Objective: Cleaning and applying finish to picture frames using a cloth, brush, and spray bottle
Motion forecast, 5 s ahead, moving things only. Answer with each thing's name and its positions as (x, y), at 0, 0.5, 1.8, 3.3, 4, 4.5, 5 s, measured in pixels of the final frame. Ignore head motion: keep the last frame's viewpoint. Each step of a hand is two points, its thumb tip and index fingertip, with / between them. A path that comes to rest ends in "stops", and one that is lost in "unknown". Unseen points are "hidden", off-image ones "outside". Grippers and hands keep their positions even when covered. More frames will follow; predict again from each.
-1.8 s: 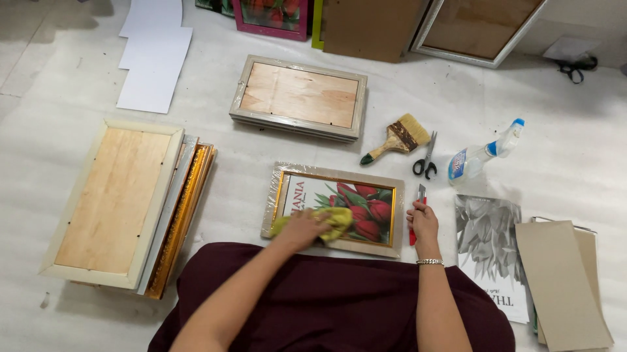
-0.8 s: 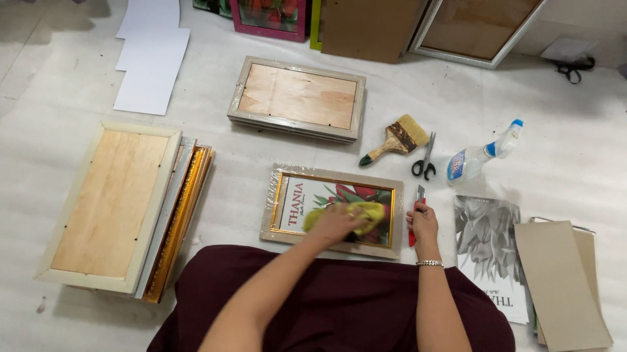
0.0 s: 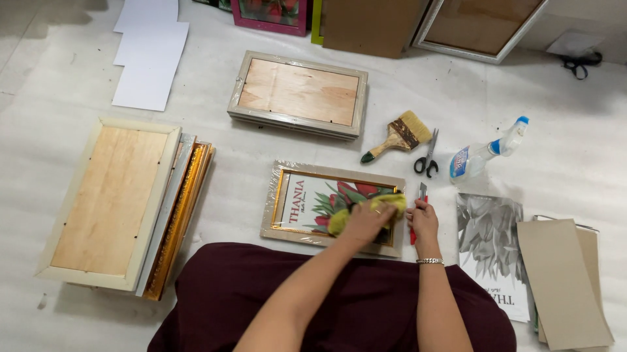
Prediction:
yellow-green cleaning cloth: (367, 212) (298, 187) (289, 190) (315, 213) (284, 217) (345, 229) (298, 220)
left hand: (380, 214)/(392, 207) (304, 188)/(313, 177) (295, 196)/(304, 182) (323, 219)/(334, 212) (295, 228)/(306, 218) (357, 236)/(364, 233) (302, 225)/(320, 222)
right hand: (412, 211)/(416, 202) (414, 212)/(416, 202) (414, 212)/(415, 203) (404, 213)/(402, 206) stops

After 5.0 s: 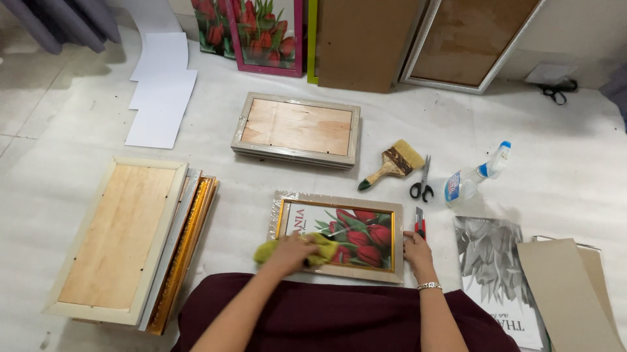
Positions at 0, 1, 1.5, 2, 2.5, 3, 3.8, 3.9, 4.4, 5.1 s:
yellow-green cleaning cloth: (299, 250) (316, 249) (331, 252) (347, 253) (299, 238) (361, 254) (369, 249) (374, 254) (281, 216) (379, 229)
left hand: (302, 255)/(320, 251) (320, 256)/(335, 253) (341, 259)/(352, 257) (357, 262)/(367, 258) (311, 239)/(319, 232) (364, 266)/(373, 256) (376, 258)/(382, 247) (385, 263)/(394, 253) (285, 223)/(285, 209) (388, 232)/(393, 225)

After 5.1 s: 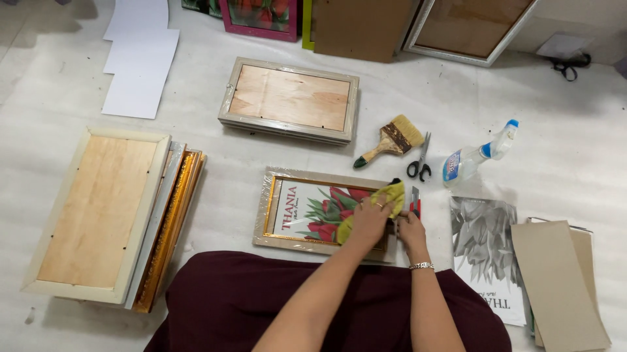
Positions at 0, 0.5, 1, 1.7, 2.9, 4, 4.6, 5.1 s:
yellow-green cleaning cloth: (375, 208) (273, 188) (374, 209) (290, 206) (333, 221) (275, 217) (274, 195) (284, 198)
left hand: (384, 211)/(390, 204) (282, 194)/(277, 174) (381, 219)/(390, 207) (304, 212)/(297, 193) (342, 226)/(345, 218) (280, 217)/(284, 208) (285, 199)/(291, 183) (292, 201)/(299, 186)

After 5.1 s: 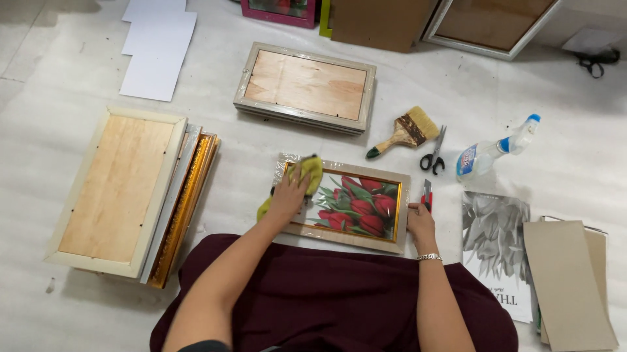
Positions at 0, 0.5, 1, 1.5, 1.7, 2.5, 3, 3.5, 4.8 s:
yellow-green cleaning cloth: (294, 185) (322, 221) (329, 174) (358, 221) (357, 183) (378, 198) (374, 238) (372, 184) (329, 225)
left hand: (301, 188)/(309, 173) (334, 226)/(342, 218) (339, 173)/(344, 160) (363, 223)/(375, 219) (366, 184)/(375, 177) (393, 196)/(400, 185) (393, 245)/(403, 237) (390, 183)/(395, 174) (338, 228)/(349, 222)
right hand: (408, 213)/(407, 205) (410, 214)/(407, 207) (411, 213)/(407, 205) (410, 213)/(408, 207) (410, 213)/(408, 206) (414, 215)/(408, 207) (429, 201)/(419, 203) (419, 199)/(412, 204) (412, 199)/(410, 205)

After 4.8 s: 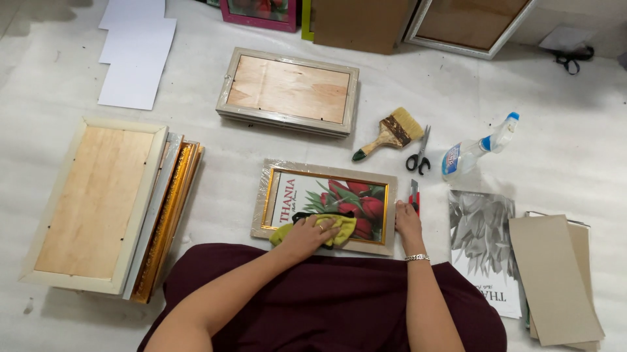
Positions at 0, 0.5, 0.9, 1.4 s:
yellow-green cleaning cloth: (316, 230) (310, 187) (286, 219) (283, 188)
left hand: (326, 233)/(336, 226) (318, 190)/(329, 177) (292, 220)/(308, 215) (282, 198)/(297, 180)

